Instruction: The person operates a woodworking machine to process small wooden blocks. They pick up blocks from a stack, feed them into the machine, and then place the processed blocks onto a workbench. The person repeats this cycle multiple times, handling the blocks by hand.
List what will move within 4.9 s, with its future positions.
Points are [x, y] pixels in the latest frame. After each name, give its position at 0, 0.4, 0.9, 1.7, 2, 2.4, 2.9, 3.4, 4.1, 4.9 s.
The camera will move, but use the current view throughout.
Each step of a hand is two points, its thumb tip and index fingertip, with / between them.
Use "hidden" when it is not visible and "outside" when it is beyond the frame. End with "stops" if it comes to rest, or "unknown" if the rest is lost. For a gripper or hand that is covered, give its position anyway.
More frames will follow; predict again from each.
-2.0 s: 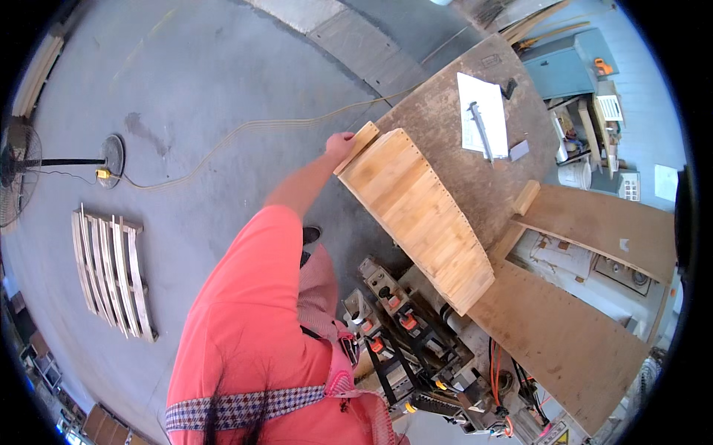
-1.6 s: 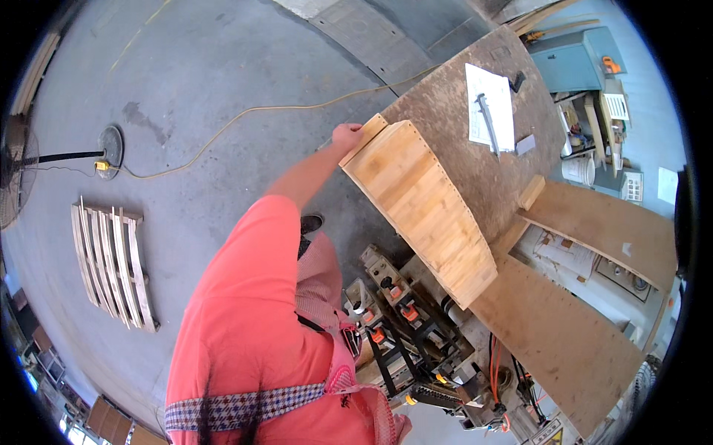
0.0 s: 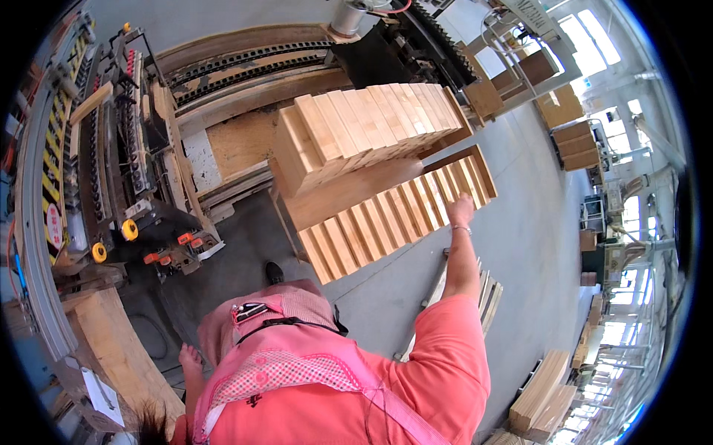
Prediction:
plain wooden block: [472, 181] [474, 176] [471, 171] [128, 81] [89, 106] [94, 104] [120, 125] [111, 106] [107, 145] [109, 140]
wooden block with drilled holes: [92, 106] [92, 106] [92, 106] [92, 106] [92, 106] [92, 110] [113, 143] [106, 166] [100, 163] [109, 159]
plain wooden block: [89, 101] [89, 101] [89, 101] [89, 101] [89, 101] [91, 107] [110, 133] [98, 116] [95, 154] [105, 150]
left hand: [182, 341]/[187, 342] [180, 348]/[184, 349] [184, 334]/[182, 333] [131, 197]/[134, 189] [127, 203]/[125, 194] [123, 195]/[122, 189] [123, 137]/[118, 137] [99, 170]/[107, 157] [109, 153]/[102, 156] [116, 155]/[113, 152]
right hand: [454, 201]/[459, 197] [467, 189]/[473, 187] [469, 184]/[478, 183] [142, 85]/[143, 71] [101, 105]/[105, 92] [107, 99]/[109, 91] [133, 138]/[128, 138] [121, 115]/[122, 103] [122, 159]/[127, 146] [126, 144]/[114, 135]

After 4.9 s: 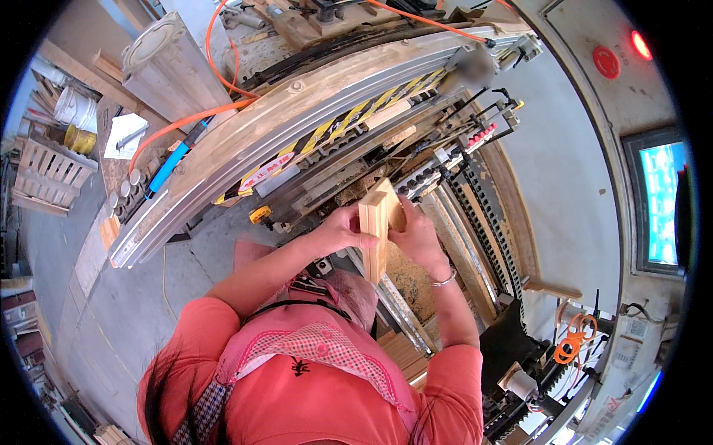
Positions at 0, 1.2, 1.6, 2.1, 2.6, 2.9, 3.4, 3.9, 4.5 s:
plain wooden block: [393, 208] [395, 203] [369, 191] [360, 224] stops
wooden block with drilled holes: [371, 236] [369, 202] [421, 162] [427, 116] [425, 111] stops
plain wooden block: [381, 233] [379, 201] [430, 158] [432, 112] [430, 108] stops
left hand: [376, 243]/[380, 213] [383, 222]/[376, 198] [374, 219]/[372, 197] [359, 225]/[360, 221] [354, 224]/[355, 219] stops
right hand: [391, 228]/[401, 199] [375, 241]/[387, 213] [425, 192]/[436, 178] [435, 134]/[445, 129] [432, 127]/[442, 125] stops

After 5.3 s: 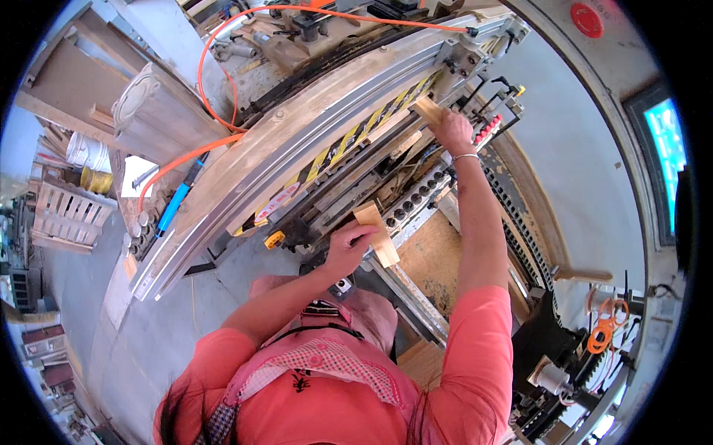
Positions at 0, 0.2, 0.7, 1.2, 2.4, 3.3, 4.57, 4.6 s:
plain wooden block: [378, 234] [380, 233] [382, 218] [387, 215] [434, 117] [390, 225] [421, 217] [419, 221]
wooden block with drilled holes: [428, 116] [440, 127] [440, 127] [440, 127] [428, 120] [366, 228] [360, 246] [359, 248]
plain wooden block: [432, 111] [444, 122] [444, 122] [444, 122] [430, 118] [374, 220] [404, 206] [403, 210]
left hand: [369, 235]/[376, 230] [373, 232]/[380, 226] [377, 235]/[385, 224] [378, 235]/[377, 231] [370, 235]/[372, 230] [387, 240]/[388, 222] [365, 251]/[376, 237] [365, 252]/[376, 239]
right hand: [432, 123]/[442, 113] [427, 156]/[434, 138] [380, 241]/[395, 225] [388, 234]/[403, 217] [444, 127]/[452, 125] [395, 251]/[404, 231] [412, 244]/[425, 223] [408, 249]/[420, 226]

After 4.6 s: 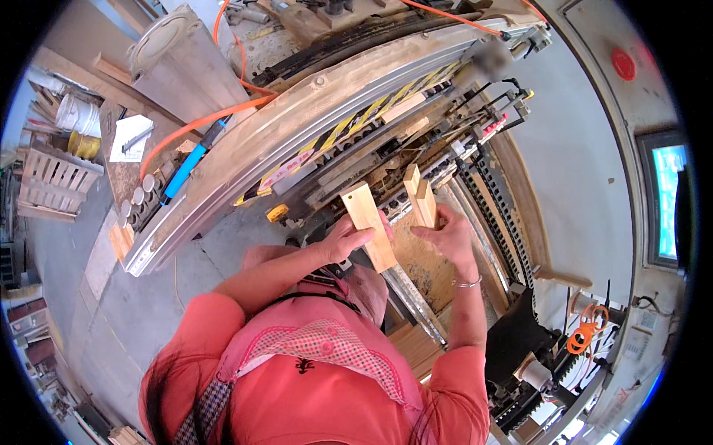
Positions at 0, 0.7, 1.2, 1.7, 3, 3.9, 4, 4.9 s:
plain wooden block: [427, 206] [416, 260] [421, 264] [407, 270] [409, 289] [363, 269] [359, 266] [345, 242]
wooden block with drilled holes: [369, 227] [380, 263] [379, 270] [386, 265] [348, 249] [348, 250] [346, 247] [328, 225]
plain wooden block: [416, 194] hidden hidden hidden [422, 307] [366, 258] [362, 255] [342, 228]
left hand: [373, 232]/[384, 220] [388, 276]/[398, 228] [366, 274]/[394, 238] [367, 272]/[391, 232] [346, 226]/[369, 228] [366, 269]/[362, 235] [364, 265]/[360, 232] [348, 230]/[348, 215]
right hand: [414, 232]/[427, 211] [373, 287]/[382, 231] [363, 290]/[367, 237] [362, 292]/[368, 235] [397, 311]/[398, 276] [341, 277]/[353, 257] [339, 273]/[354, 258] [434, 149]/[424, 143]

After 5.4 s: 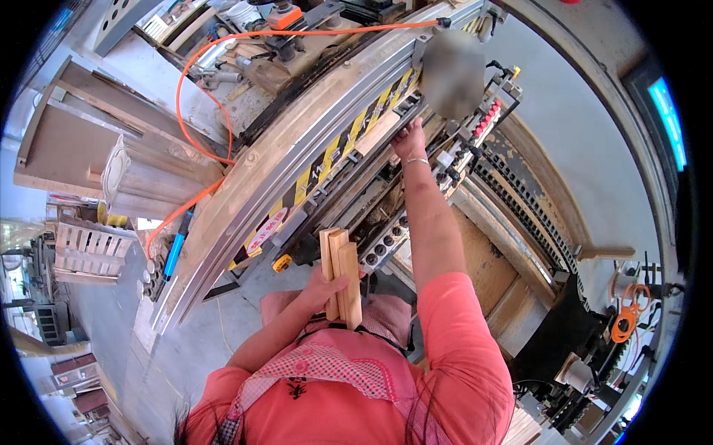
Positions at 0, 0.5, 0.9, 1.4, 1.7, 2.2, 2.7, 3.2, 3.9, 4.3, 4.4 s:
plain wooden block: [350, 285] [351, 281] [350, 279] [352, 275] [345, 265] [365, 287] [364, 327] [376, 321] [374, 338] [380, 336] [383, 332]
wooden block with drilled holes: [329, 271] [327, 267] [326, 267] [330, 264] [319, 254] [325, 278] [327, 304] [332, 311] [330, 328] [337, 326] [349, 313]
plain wooden block: [338, 270] [337, 265] [336, 264] [340, 262] [331, 252] [361, 280] [365, 318] [374, 314] [373, 329] [377, 329] [381, 323]
left hand: [348, 280]/[353, 260] [348, 274]/[352, 258] [347, 273]/[352, 258] [351, 271]/[353, 252] [343, 262]/[343, 239] [329, 287]/[352, 257] [318, 302]/[340, 284] [329, 293]/[339, 267] [331, 310]/[343, 288] [335, 322]/[346, 278] [344, 335]/[361, 308]
right hand: [419, 117]/[401, 119] [419, 116]/[399, 112] [421, 114]/[399, 112] [419, 113]/[401, 111] [394, 168]/[399, 157] [328, 316]/[347, 293] [318, 340]/[343, 325] [330, 346]/[350, 327] [330, 362]/[348, 339] [334, 359]/[351, 337] [338, 355]/[353, 330]

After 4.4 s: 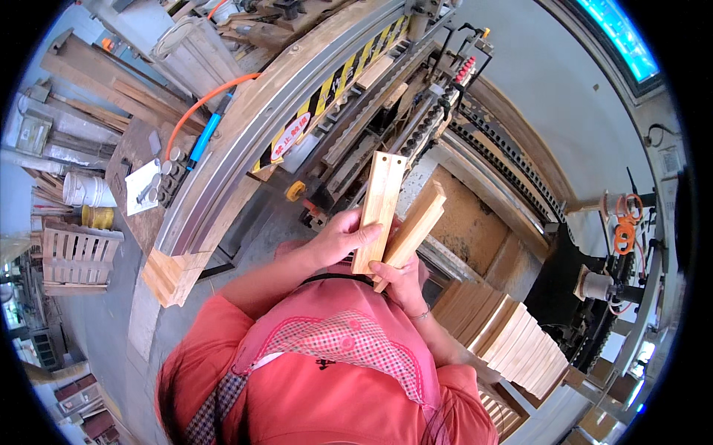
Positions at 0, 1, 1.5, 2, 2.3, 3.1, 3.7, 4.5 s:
plain wooden block: [412, 233] [396, 188] [392, 191] [421, 199] [428, 186] [444, 135] [428, 168] [436, 128]
wooden block with drilled holes: [378, 212] [364, 171] [361, 168] [369, 181] [358, 186] [359, 195] stops
plain wooden block: [409, 224] [384, 179] [382, 185] hidden hidden hidden hidden [423, 125]
left hand: [380, 228]/[389, 205] [387, 192]/[383, 172] [392, 190]/[383, 168] [380, 178]/[390, 173] [367, 182]/[378, 188] [367, 195]/[375, 199] stops
right hand: [371, 265]/[380, 240] [375, 220]/[385, 196] [381, 219]/[388, 190] [419, 232]/[399, 204] [429, 215]/[408, 193] [455, 163]/[420, 146] [443, 203]/[403, 183] [429, 157]/[420, 138]

